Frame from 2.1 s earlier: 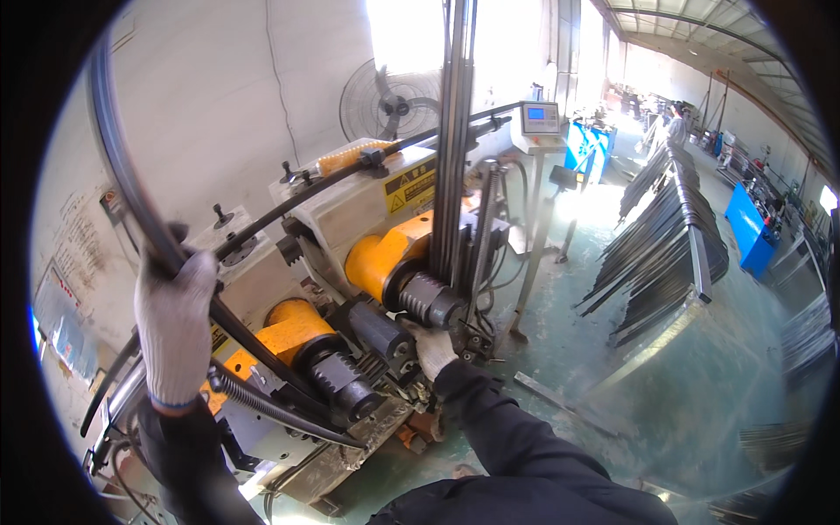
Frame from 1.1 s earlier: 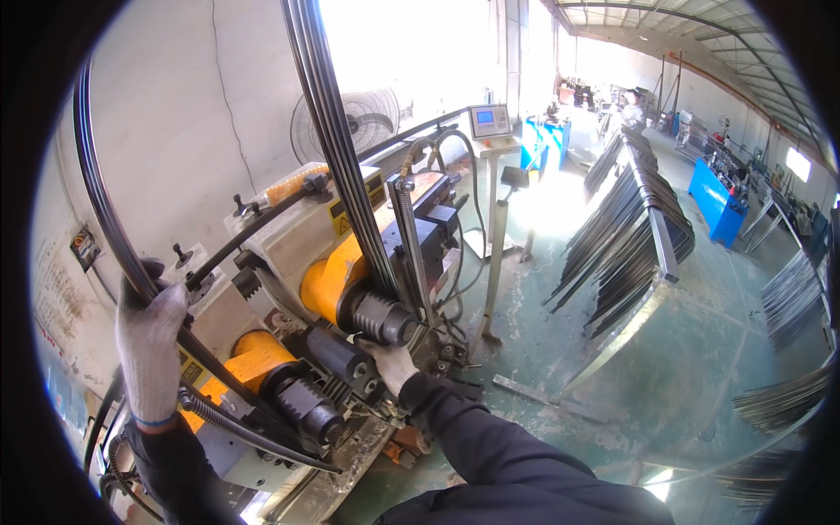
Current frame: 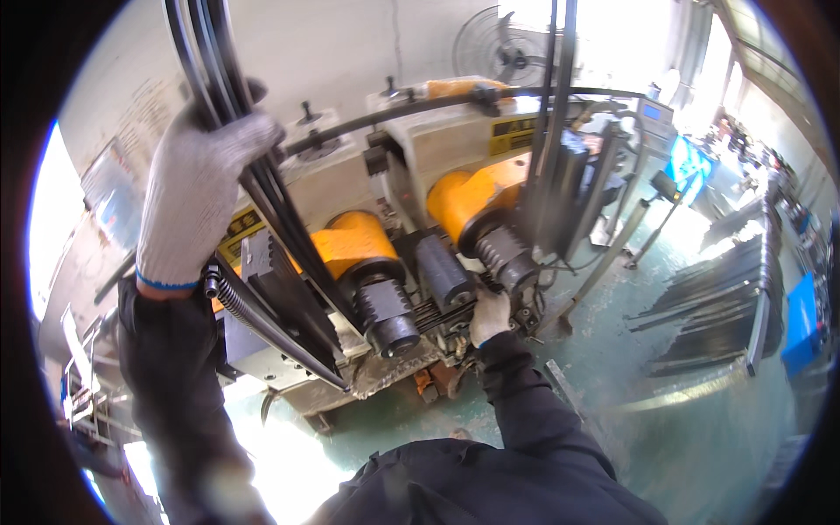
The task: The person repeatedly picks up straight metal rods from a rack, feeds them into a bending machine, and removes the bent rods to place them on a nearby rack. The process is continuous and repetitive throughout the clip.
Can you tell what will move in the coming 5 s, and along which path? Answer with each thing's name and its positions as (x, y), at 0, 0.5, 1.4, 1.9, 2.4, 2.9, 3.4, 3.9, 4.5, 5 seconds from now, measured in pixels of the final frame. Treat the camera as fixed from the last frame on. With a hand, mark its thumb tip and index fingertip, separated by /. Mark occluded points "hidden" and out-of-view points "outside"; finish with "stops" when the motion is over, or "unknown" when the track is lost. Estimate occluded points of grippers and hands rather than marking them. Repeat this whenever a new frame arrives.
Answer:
bundle of dark metal rods: (449, 319) (440, 314) (449, 322) (682, 422) (765, 350) hidden hidden hidden hidden hidden
left hand: (259, 121)/(253, 105) (260, 132)/(252, 118) (216, 193)/(215, 165) (322, 488)/(323, 467) (563, 482)/(560, 474) (534, 498)/(525, 492) outside unknown
right hand: (470, 280)/(471, 271) (471, 280)/(470, 274) (474, 294)/(474, 283) (671, 400)/(670, 400) (762, 349)/(764, 349) (746, 300)/(744, 288) (553, 433)/(547, 427) outside outside outside

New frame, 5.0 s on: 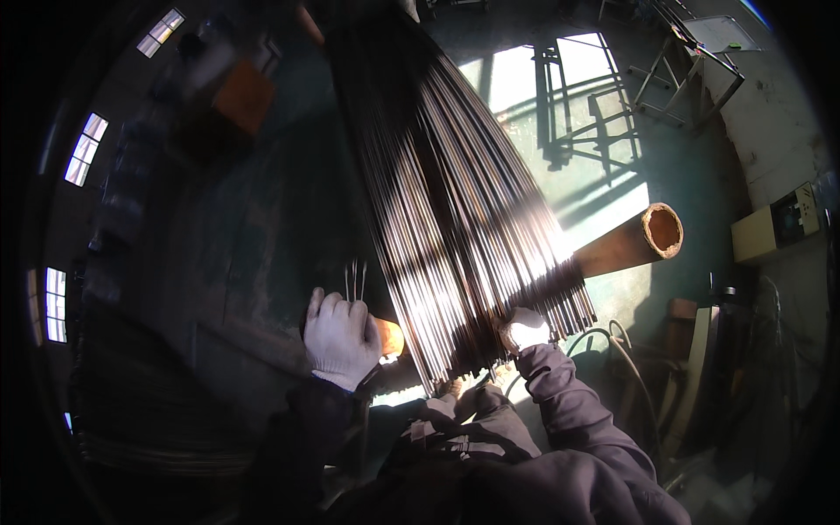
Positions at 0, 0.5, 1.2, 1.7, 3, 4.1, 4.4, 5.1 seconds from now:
bundle of dark metal rods: (444, 184) (478, 262) (545, 488) outside outside outside outside outside
left hand: (365, 319)/(363, 313) (492, 356)/(490, 349) (578, 403)/(582, 400) outside (732, 458)/(727, 465) (695, 518)/(690, 521) (723, 474)/(722, 477) (770, 305)/(768, 286)
right hand: (494, 319)/(510, 323) (533, 467)/(546, 470) outside outside outside outside outside outside

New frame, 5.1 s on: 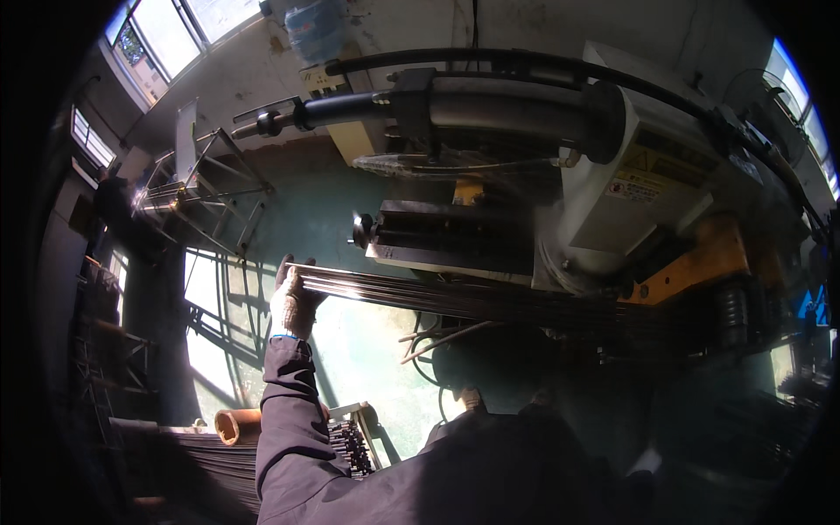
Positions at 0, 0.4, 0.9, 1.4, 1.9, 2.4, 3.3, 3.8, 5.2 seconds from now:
bundle of dark metal rods: (663, 322) (692, 344) (709, 366) (654, 316) (639, 316) (744, 325) (762, 351) (765, 339) (762, 340)
left hand: (291, 269)/(291, 255) (255, 287)/(271, 269) (511, 339)/(503, 339) (541, 326)/(540, 313) (546, 317)/(550, 303) (540, 263)/(538, 237) unknown
right hand: (645, 447)/(648, 448) (635, 414)/(636, 409) (658, 398)/(659, 396) (661, 366)/(668, 360) (661, 383)/(674, 375) (720, 382)/(721, 372) (747, 309)/(749, 303) (741, 321)/(747, 306) (737, 314)/(740, 305)

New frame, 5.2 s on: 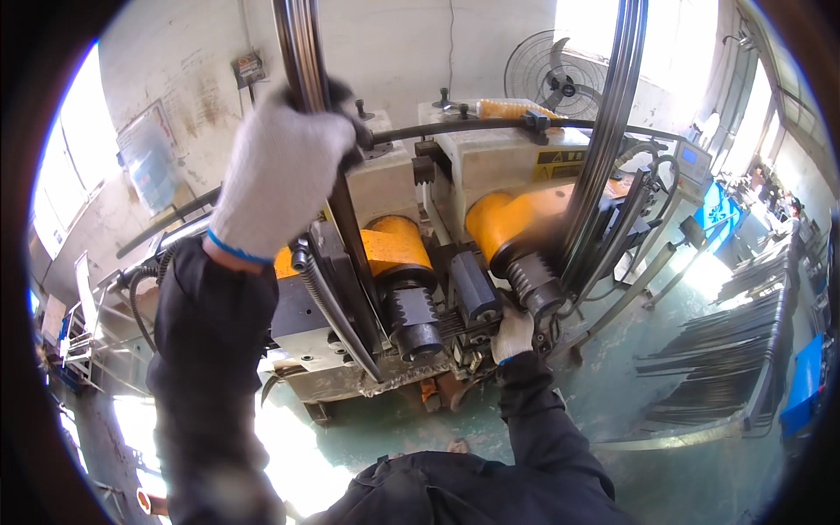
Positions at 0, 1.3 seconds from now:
left hand: (343, 120)/(342, 105) (325, 166)/(322, 141)

